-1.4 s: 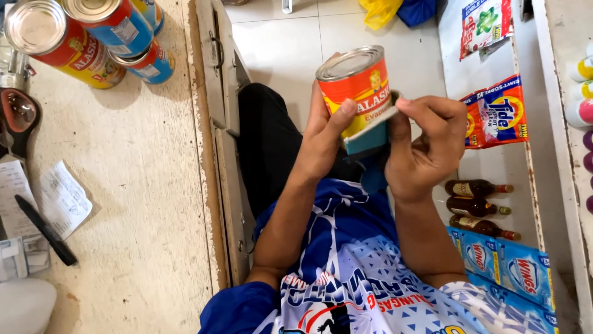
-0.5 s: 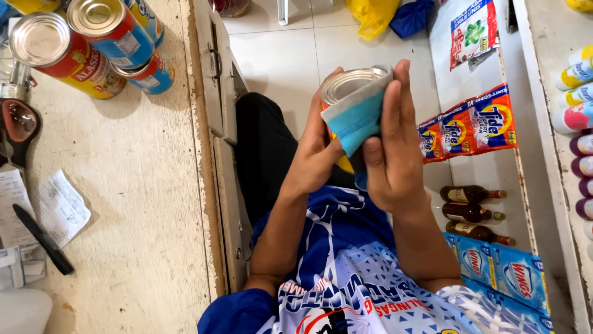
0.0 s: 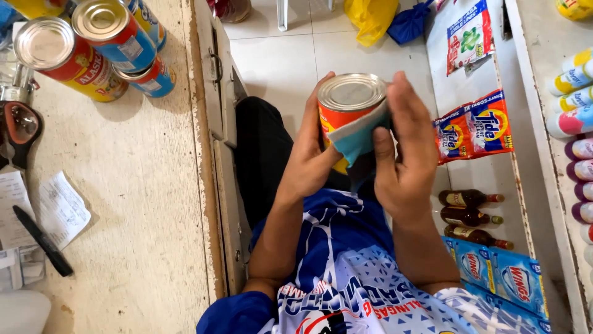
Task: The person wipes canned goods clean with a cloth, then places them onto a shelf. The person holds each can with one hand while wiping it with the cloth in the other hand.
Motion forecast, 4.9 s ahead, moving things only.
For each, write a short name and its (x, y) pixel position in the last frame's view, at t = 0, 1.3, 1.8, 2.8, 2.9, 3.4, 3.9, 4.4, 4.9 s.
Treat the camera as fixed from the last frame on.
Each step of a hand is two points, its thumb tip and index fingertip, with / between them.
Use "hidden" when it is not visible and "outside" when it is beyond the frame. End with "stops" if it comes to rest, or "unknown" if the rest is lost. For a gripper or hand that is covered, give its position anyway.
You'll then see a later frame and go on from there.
red and yellow Alaska milk can: (350, 113) (336, 103) (329, 105) (338, 120) (346, 121) (346, 116) (347, 125) (353, 122) (342, 126)
blue and gray striped cloth: (359, 144) (336, 134) (329, 133) (332, 152) (347, 141) (347, 125) (363, 129) (369, 130) (347, 159)
left hand: (352, 140)/(328, 75) (314, 124)/(316, 69) (306, 113)/(322, 71) (309, 122)/(338, 79) (341, 137)/(349, 86) (325, 123)/(336, 91) (334, 132)/(351, 105) (336, 122)/(351, 94) (333, 131)/(324, 94)
right hand: (377, 129)/(392, 88) (342, 163)/(368, 114) (343, 155)/(347, 110) (349, 171)/(371, 122) (358, 163)/(391, 107) (360, 148)/(390, 92) (366, 158)/(409, 99) (378, 155)/(415, 102) (356, 177)/(385, 132)

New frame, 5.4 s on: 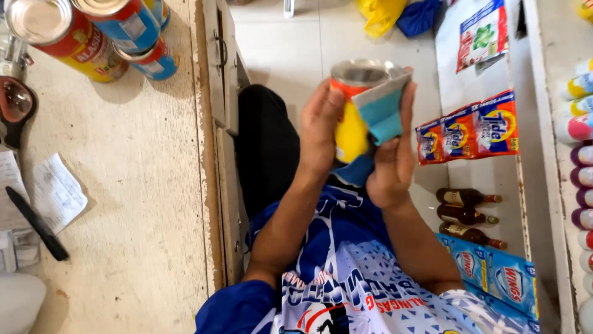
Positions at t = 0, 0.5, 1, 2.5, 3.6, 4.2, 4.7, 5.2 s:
red and yellow Alaska milk can: (356, 109) (343, 97) (371, 58) outside outside outside outside outside
blue and gray striped cloth: (378, 116) (366, 81) (395, 47) (553, 10) (558, 46) (569, 39) (565, 40) (549, 51)
left hand: (336, 91)/(356, 79) (344, 87)/(347, 73) (357, 54)/(351, 42) outside outside outside outside outside
right hand: (395, 141)/(413, 90) (384, 87)/(392, 51) (406, 50)/(404, 34) (575, 5)/(573, 14) outside outside outside outside/(585, 49)

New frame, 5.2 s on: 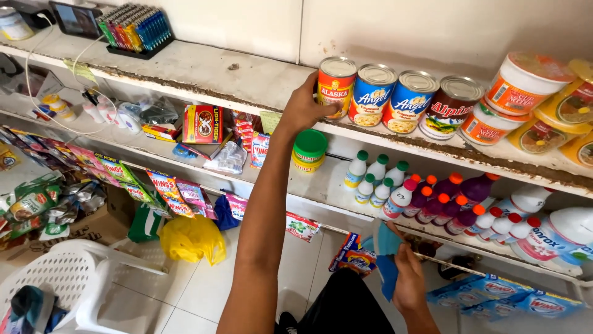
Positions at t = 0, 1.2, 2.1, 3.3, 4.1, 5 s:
red and yellow Alaska milk can: (335, 88) (313, 79) hidden hidden hidden hidden
blue and gray striped cloth: (386, 255) (394, 251) outside outside outside outside
left hand: (341, 107)/(327, 71) (314, 95)/(289, 61) outside unknown
right hand: (404, 243)/(390, 228) (413, 239)/(398, 221) (322, 317)/(284, 298) outside outside outside

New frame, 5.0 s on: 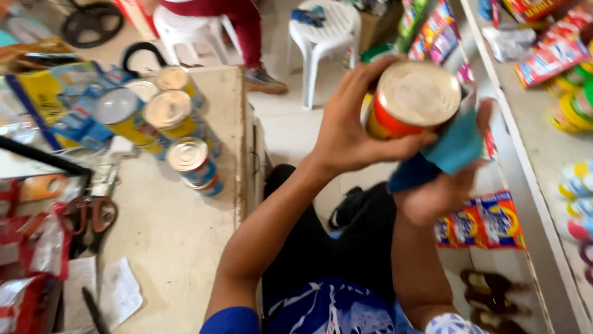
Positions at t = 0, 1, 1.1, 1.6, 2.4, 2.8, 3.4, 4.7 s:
blue and gray striped cloth: (445, 148) (379, 122) (390, 138) (374, 156) (392, 191) (393, 165) (417, 167) (388, 172)
red and yellow Alaska milk can: (410, 104) (360, 109) (366, 116) (368, 147) (387, 161) (370, 168) (396, 173) (370, 165)
left hand: (423, 135)/(392, 56) (370, 114)/(353, 82) (375, 120)/(357, 89) (377, 147)/(358, 124) (399, 176)/(374, 129) (379, 180)/(352, 139) (407, 186)/(382, 144) (382, 169)/(359, 137)
right hand: (485, 160)/(481, 109) (391, 127)/(391, 103) (396, 148)/(384, 139) (382, 151)/(396, 129) (411, 172)/(404, 145) (403, 178)/(390, 153) (428, 179)/(411, 156) (383, 183)/(394, 155)

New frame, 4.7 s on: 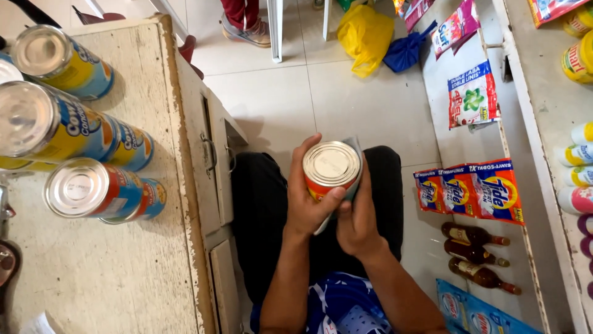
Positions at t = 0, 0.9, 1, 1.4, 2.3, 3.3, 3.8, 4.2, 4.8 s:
blue and gray striped cloth: (352, 184) (344, 198) (344, 195) (354, 191) (328, 160) (336, 105) (344, 93) (343, 92) (335, 104)
red and yellow Alaska milk can: (330, 172) (327, 181) (326, 180) (334, 191) (314, 153) (328, 103) (333, 102) (334, 103) (326, 106)
left hand: (343, 186)/(315, 135) (334, 185)/(311, 144) (333, 185)/(311, 145) (336, 195)/(320, 154) (311, 156)/(301, 133) (328, 102)/(318, 100) (329, 99)/(322, 97) (330, 101)/(324, 99) (318, 102)/(314, 101)
right hand: (345, 205)/(360, 156) (342, 202)/(354, 153) (338, 203)/(357, 154) (358, 201)/(362, 152) (334, 163)/(341, 131) (339, 105)/(344, 89) (351, 91)/(348, 90) (351, 91)/(350, 89) (339, 99)/(338, 93)

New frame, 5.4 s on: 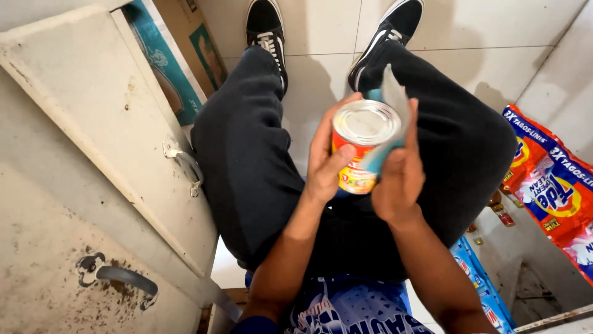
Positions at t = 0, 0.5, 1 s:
blue and gray striped cloth: (389, 130) (403, 170) (382, 328)
red and yellow Alaska milk can: (362, 145) (369, 178) outside
left hand: (350, 148)/(351, 100) (352, 190)/(364, 122) outside/(294, 274)
right hand: (401, 153)/(410, 106) (417, 203)/(434, 126) outside/(421, 272)

